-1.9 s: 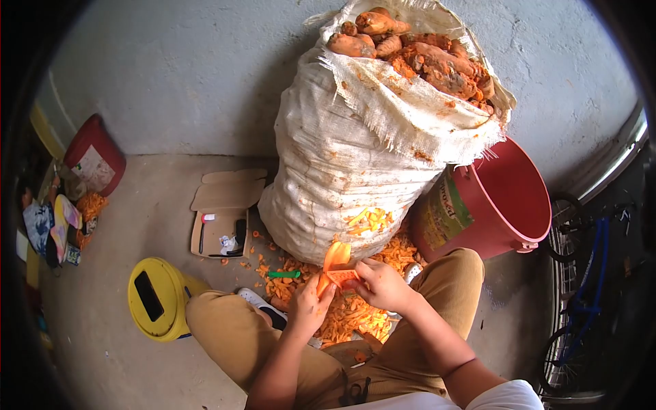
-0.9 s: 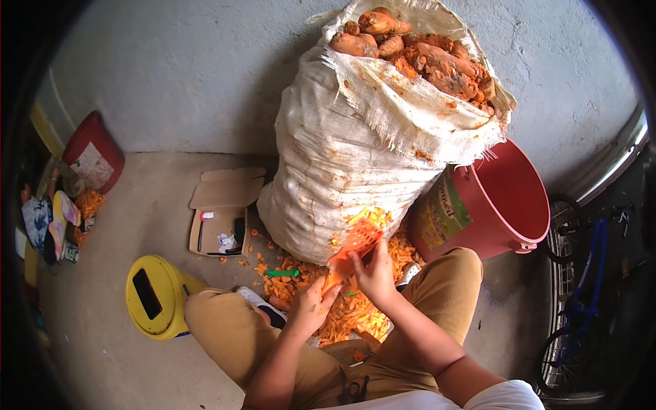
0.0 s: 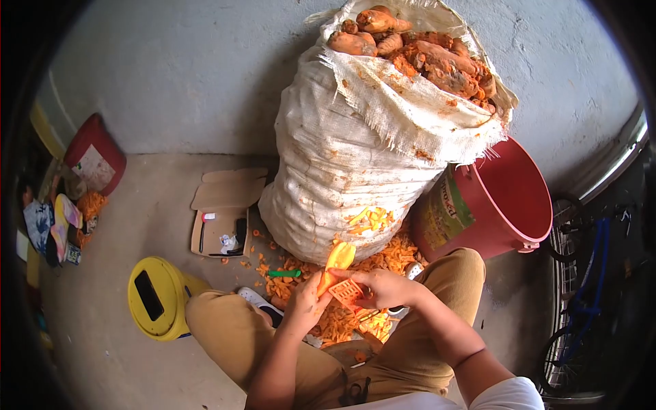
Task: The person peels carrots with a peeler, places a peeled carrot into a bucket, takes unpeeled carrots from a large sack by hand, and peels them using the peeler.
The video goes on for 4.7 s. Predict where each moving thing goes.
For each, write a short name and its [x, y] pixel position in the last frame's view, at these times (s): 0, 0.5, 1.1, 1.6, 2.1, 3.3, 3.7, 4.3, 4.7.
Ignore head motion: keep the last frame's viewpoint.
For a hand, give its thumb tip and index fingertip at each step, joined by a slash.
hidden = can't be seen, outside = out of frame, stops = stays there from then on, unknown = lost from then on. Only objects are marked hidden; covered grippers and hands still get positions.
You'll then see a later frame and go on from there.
orange plastic peeler: [347, 293] [363, 272] [346, 272] [378, 250] [377, 232] [381, 234] [366, 236] [365, 234] [419, 207]
long tapered carrot: [335, 266] [335, 270] [316, 259] [318, 254] [325, 270] [331, 291] [334, 291] [340, 284] [312, 286]
left hand: [332, 290]/[329, 276] [333, 288]/[327, 283] [322, 277]/[314, 275] [324, 273]/[318, 274] [336, 287]/[325, 274] [341, 287]/[331, 281] [336, 293]/[329, 278] [342, 287]/[334, 271] [322, 284]/[316, 276]
right hand: [360, 304]/[335, 270] [372, 285]/[362, 240] [348, 278]/[344, 272] [376, 256]/[382, 255] [379, 225]/[374, 227] [384, 225]/[389, 218] [374, 227]/[380, 222] [369, 227]/[373, 224] [417, 200]/[419, 191]

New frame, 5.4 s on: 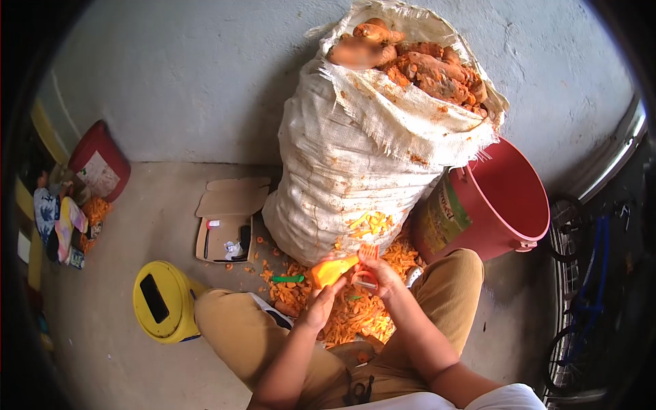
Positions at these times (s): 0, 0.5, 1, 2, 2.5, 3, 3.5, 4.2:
orange plastic peeler: [367, 265] [390, 229] [400, 214] [377, 231] [423, 205] [385, 235] [393, 236] [408, 226]
long tapered carrot: [332, 271] [339, 280] [349, 289] [341, 283] [342, 286] [356, 287] [361, 278] [411, 235]
left hand: [324, 283]/[331, 257] [329, 272]/[354, 280] [337, 283]/[355, 301] [331, 277]/[351, 294] [329, 282]/[348, 300] [341, 273]/[364, 298] [362, 281]/[361, 276] [428, 233]/[420, 233]
right hand: [362, 254]/[358, 260] [389, 219]/[385, 222] [405, 208]/[405, 212] [381, 221]/[379, 219] [430, 196]/[429, 198] [396, 220]/[397, 223] [393, 223]/[395, 224] [410, 234]/[412, 235]

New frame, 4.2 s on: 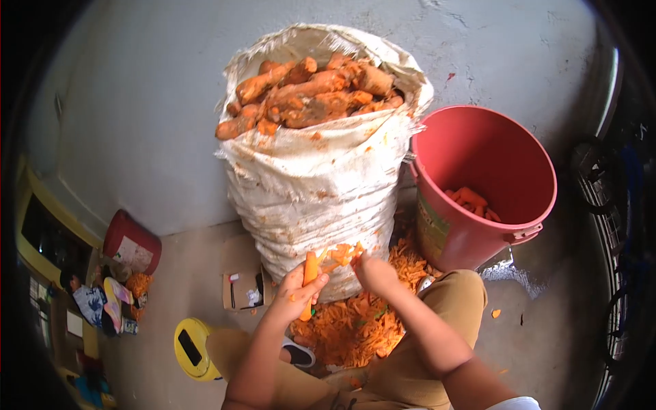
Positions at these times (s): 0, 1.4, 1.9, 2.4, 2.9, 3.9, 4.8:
orange plastic peeler: [357, 256] [342, 282] hidden hidden hidden hidden [331, 273]
left hand: [329, 277]/[325, 277] [274, 54]/[270, 53] [322, 56]/[318, 56] [323, 70]/[320, 70] [318, 69]/[314, 67] [317, 78]/[320, 76] [286, 41]/[279, 55]
right hand: [358, 265]/[366, 264] [336, 276]/[340, 280] [333, 270]/[334, 276] [332, 263]/[333, 269] [333, 255]/[334, 261] [332, 251]/[333, 256] [332, 268]/[332, 272]

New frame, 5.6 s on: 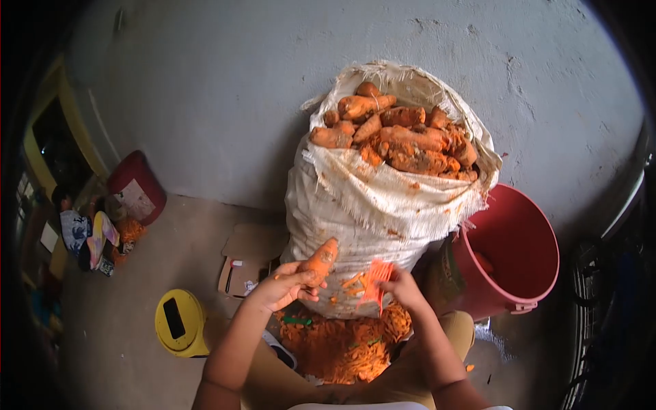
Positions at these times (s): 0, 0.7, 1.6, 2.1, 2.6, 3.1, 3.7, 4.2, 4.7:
orange plastic peeler: [376, 284] [388, 280] [393, 286] [360, 302] [335, 319] [350, 315] [350, 319] [327, 320] [320, 322]
short thick carrot: [319, 263] [316, 331] [321, 339] [327, 333] [317, 344] [320, 344] [320, 337] [311, 323] [315, 336]
left hand: [312, 273]/[323, 271] [312, 343]/[318, 339] [311, 347]/[320, 350] [319, 342]/[327, 344] [304, 338]/[325, 352] [306, 340]/[324, 356] [309, 337]/[333, 342] [301, 320]/[322, 322] [307, 317]/[325, 318]
right hand: [377, 280]/[377, 270] [393, 274]/[398, 271] [397, 280]/[404, 273] [362, 295]/[369, 289] [336, 312]/[345, 301] [353, 307]/[358, 299] [354, 312]/[359, 302] [329, 314]/[333, 303] [324, 315]/[329, 307]

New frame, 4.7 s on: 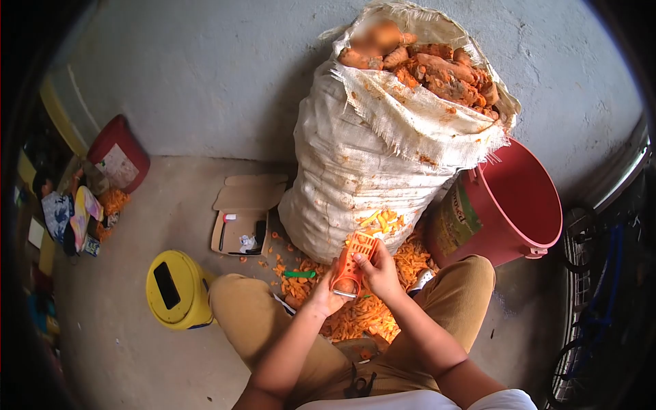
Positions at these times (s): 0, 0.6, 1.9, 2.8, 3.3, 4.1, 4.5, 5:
orange plastic peeler: [353, 261] [377, 243] [360, 262] [363, 252] [359, 267] [368, 255] [373, 244] [387, 237]
short thick carrot: [342, 281] [343, 272] [347, 285] [350, 282] [347, 288] [352, 289] stops
left hand: [332, 259]/[352, 259] [329, 262]/[352, 272] [338, 262]/[359, 264] [339, 260]/[358, 265] [339, 265]/[357, 265] [341, 270]/[360, 276] [341, 273]/[358, 283] [341, 267]/[364, 284]
right hand: [357, 253]/[361, 243] [381, 234]/[384, 226] [364, 250]/[370, 243] [368, 241]/[373, 237] [363, 257]/[370, 249] [370, 242]/[373, 234] [380, 232]/[382, 222] [390, 228]/[393, 224]

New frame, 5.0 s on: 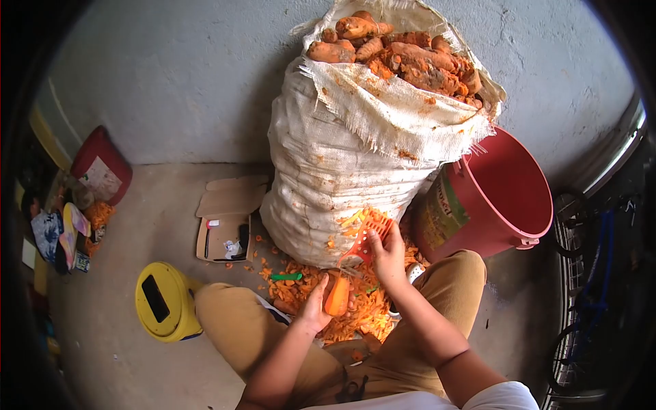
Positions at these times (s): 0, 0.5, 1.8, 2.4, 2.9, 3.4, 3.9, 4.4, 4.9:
orange plastic peeler: [367, 240] [379, 233] [354, 257] [353, 254] [367, 235] [355, 256] [367, 245] [389, 228] [372, 231]
left hand: [322, 273]/[348, 288] [325, 279]/[342, 293] [330, 280]/[345, 295] [328, 282]/[345, 294] [328, 288]/[344, 299] [325, 281]/[343, 289] [323, 282]/[338, 292] [328, 284]/[340, 294] [346, 292]/[337, 282]
right hand: [370, 230]/[373, 225] [385, 220]/[384, 214] [361, 245]/[362, 235] [357, 244]/[360, 238] [373, 231]/[374, 227] [358, 240]/[358, 236] [374, 230]/[373, 223] [394, 212]/[391, 204] [377, 223]/[382, 222]

